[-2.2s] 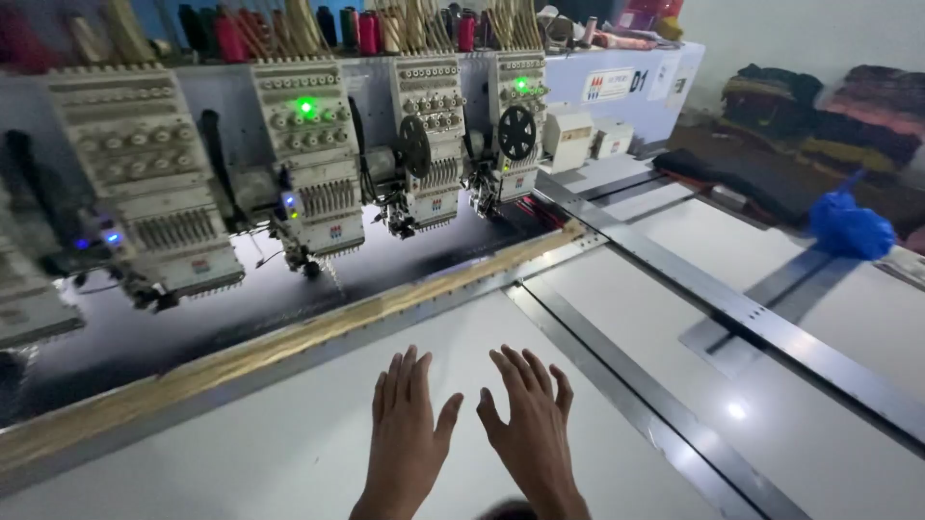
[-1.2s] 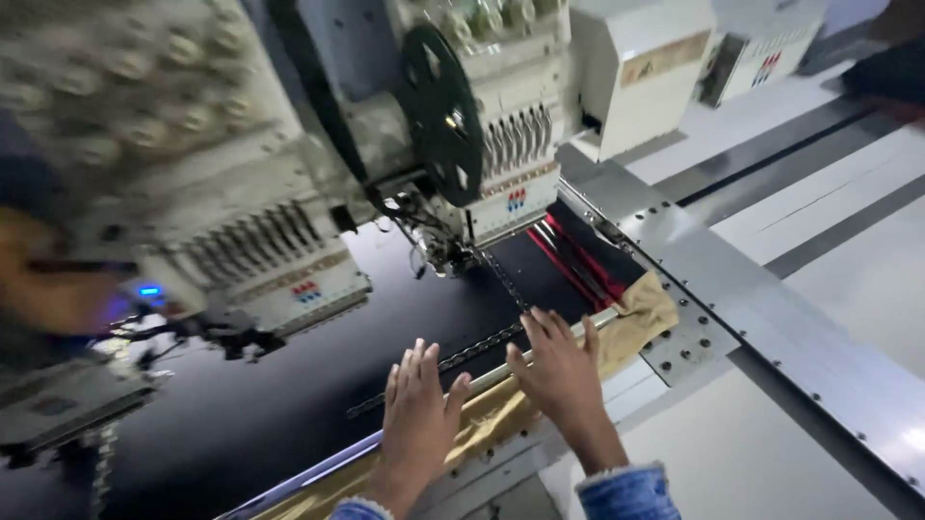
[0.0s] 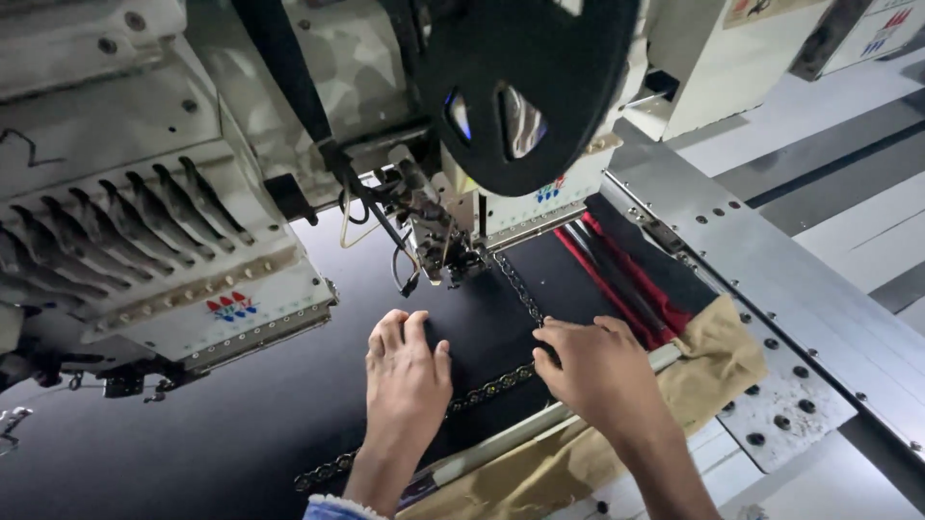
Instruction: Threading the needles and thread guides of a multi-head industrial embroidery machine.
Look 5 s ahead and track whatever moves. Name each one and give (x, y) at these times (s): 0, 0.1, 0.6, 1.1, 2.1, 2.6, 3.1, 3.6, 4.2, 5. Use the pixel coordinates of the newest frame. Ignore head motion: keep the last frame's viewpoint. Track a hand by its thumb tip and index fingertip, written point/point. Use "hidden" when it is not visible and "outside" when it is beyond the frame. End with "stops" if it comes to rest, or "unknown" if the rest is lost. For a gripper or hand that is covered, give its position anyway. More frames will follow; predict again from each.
gold cord strand: hidden hidden hidden hidden (414, 310) (393, 332) (422, 298) (408, 305) (389, 314) (390, 324)
left hand: (444, 349)/(426, 320) (449, 347)/(431, 317) (490, 367)/(428, 317) (457, 327)/(442, 302) (404, 332)/(401, 318) (402, 322)/(397, 325) (396, 294)/(411, 319) (388, 302)/(386, 333) (329, 337)/(371, 361) (358, 447)/(305, 399)
right hand: (543, 350)/(547, 337) (546, 348)/(547, 341) (507, 344)/(516, 308) (507, 363)/(504, 338) (500, 371)/(509, 352) (509, 372)/(519, 365) (506, 369)/(526, 371) (505, 373)/(526, 384) (476, 373)/(509, 382) (457, 392)/(499, 351)

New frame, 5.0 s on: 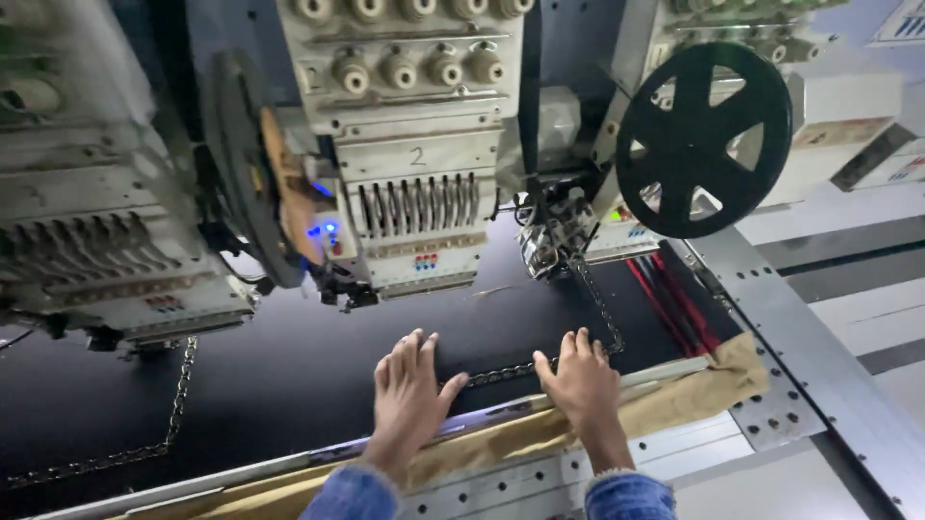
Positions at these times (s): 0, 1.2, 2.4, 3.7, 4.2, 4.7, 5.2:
left hand: (462, 379)/(431, 337) (125, 502)/(103, 466) outside outside outside outside outside
right hand: (538, 356)/(570, 336) (178, 472)/(250, 422) outside/(79, 487) outside/(66, 497) outside/(44, 504) outside outside

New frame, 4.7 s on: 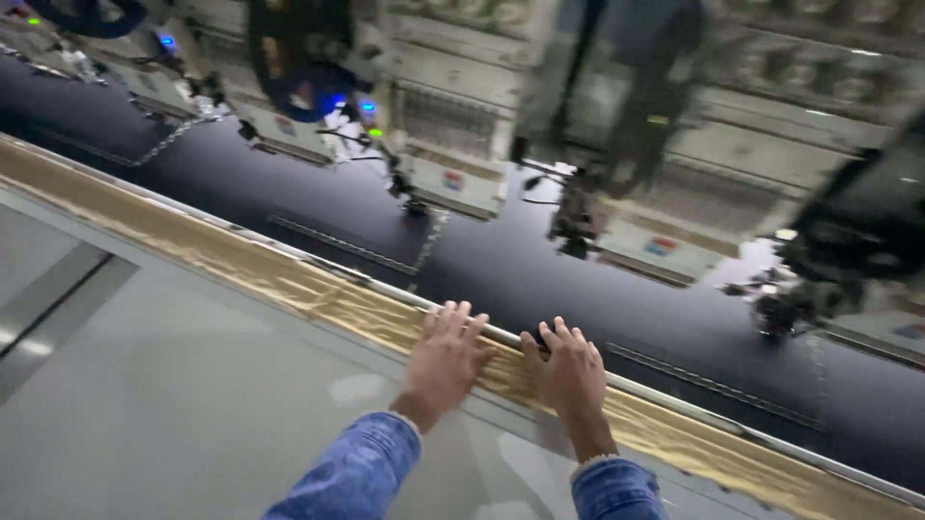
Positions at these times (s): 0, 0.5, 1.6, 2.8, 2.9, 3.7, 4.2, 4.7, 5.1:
thin embroidery thread: hidden hidden hidden hidden hidden (635, 269) (634, 307) (626, 325) (630, 316)
left hand: (495, 349)/(485, 318) (513, 335)/(496, 329) (428, 334)/(427, 344) (534, 459)/(542, 409) (546, 419)/(555, 385) (574, 370)/(559, 348) (563, 365)/(557, 352) (638, 307)/(636, 307) (597, 321)/(599, 316)
right hand: (522, 333)/(540, 326) (534, 340)/(541, 326) (452, 365)/(482, 331) (653, 499)/(668, 448) (656, 453)/(665, 414) (646, 261)/(635, 267) (635, 314)/(633, 310) (622, 343)/(622, 342) (674, 324)/(674, 316)

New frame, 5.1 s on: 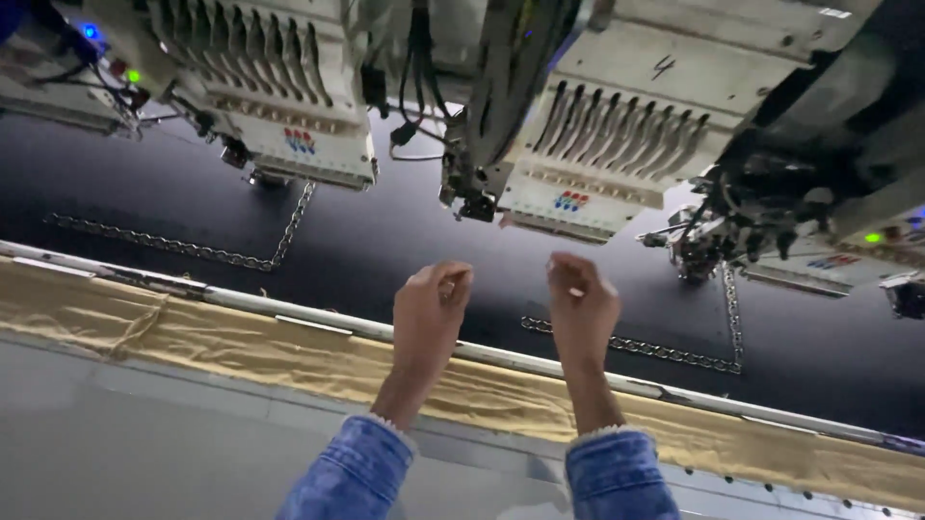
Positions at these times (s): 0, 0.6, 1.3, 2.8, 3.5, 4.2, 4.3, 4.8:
thin embroidery thread: (509, 266) (542, 247) (609, 167) (575, 212) (607, 172) (600, 206) (588, 209) (632, 168)
left hand: (468, 279)/(472, 271) (524, 244)/(530, 232) (545, 201)/(556, 196) (543, 244)/(554, 242) (564, 271)/(569, 266) (549, 257)/(553, 268) (544, 252)/(549, 261) (558, 287)/(564, 269)
right hand: (559, 267)/(560, 257) (567, 262)/(560, 264) (657, 163)/(654, 130) (607, 191)/(593, 184) (653, 102)/(646, 78) (652, 192)/(639, 175) (636, 194)/(619, 196) (640, 173)/(631, 162)

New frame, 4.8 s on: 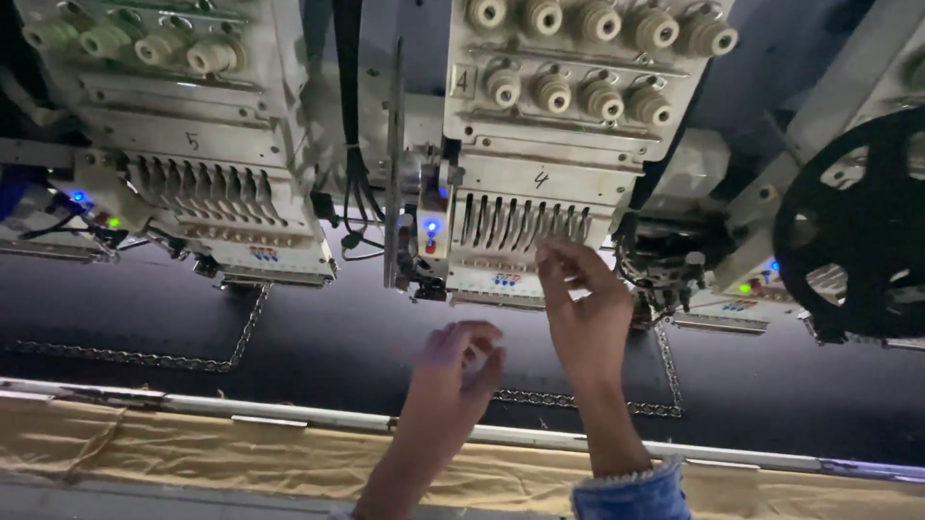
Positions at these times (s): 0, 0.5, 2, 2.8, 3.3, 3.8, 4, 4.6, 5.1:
thin embroidery thread: (539, 253) (541, 239) (539, 282) (496, 282) (468, 282) (479, 281) (476, 300) (447, 290) (437, 290)
left hand: (499, 357)/(501, 341) (523, 239)/(521, 231) (517, 273)/(502, 260) (458, 348)/(452, 379) (415, 337)/(415, 364) (446, 304)/(447, 289) (470, 300)/(472, 289) (414, 289)/(422, 282) (411, 293)/(419, 294)
right hand: (545, 257)/(539, 248) (575, 271)/(557, 245) (574, 308)/(550, 281) (548, 227)/(539, 217) (550, 225)/(529, 224) (533, 278)/(507, 274) (485, 308)/(481, 299) (462, 286)/(458, 289) (454, 287)/(457, 286)

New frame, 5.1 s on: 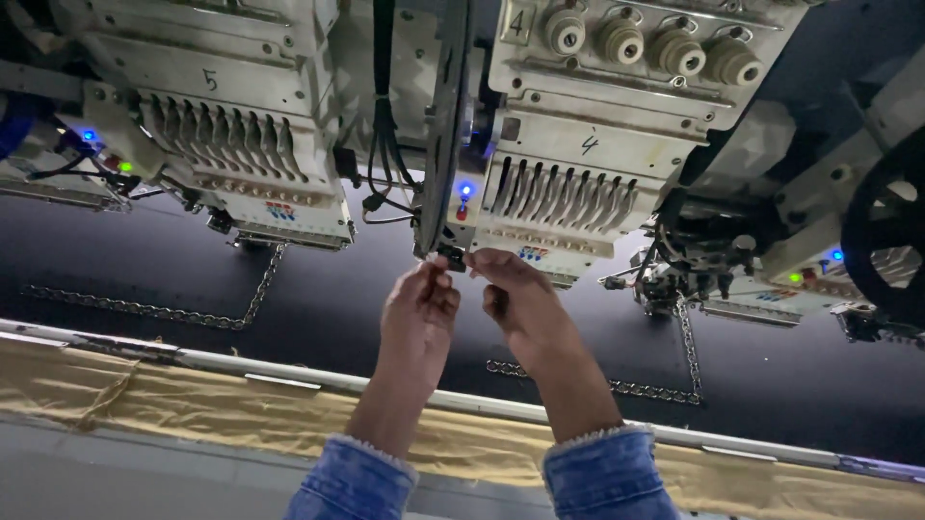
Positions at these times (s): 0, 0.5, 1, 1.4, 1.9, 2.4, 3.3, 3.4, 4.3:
thin embroidery thread: (457, 261) (479, 270) (473, 270) (560, 205) (558, 203) (555, 195) (557, 246) (554, 250) (540, 252)
left hand: (430, 262)/(437, 265) (467, 279)/(480, 277) (461, 282)/(467, 275) (550, 221)/(558, 207) (553, 214)/(551, 220) (548, 211)/(548, 199) (545, 261)/(536, 249) (540, 264)/(539, 249) (532, 281)/(533, 269)
right hand: (475, 259)/(477, 258) (490, 259)/(484, 253) (502, 274)/(491, 263) (544, 345)/(531, 317) (624, 246)/(595, 189) (631, 245)/(593, 186) (633, 252)/(590, 190) (634, 252)/(594, 192) (553, 230)/(543, 239)

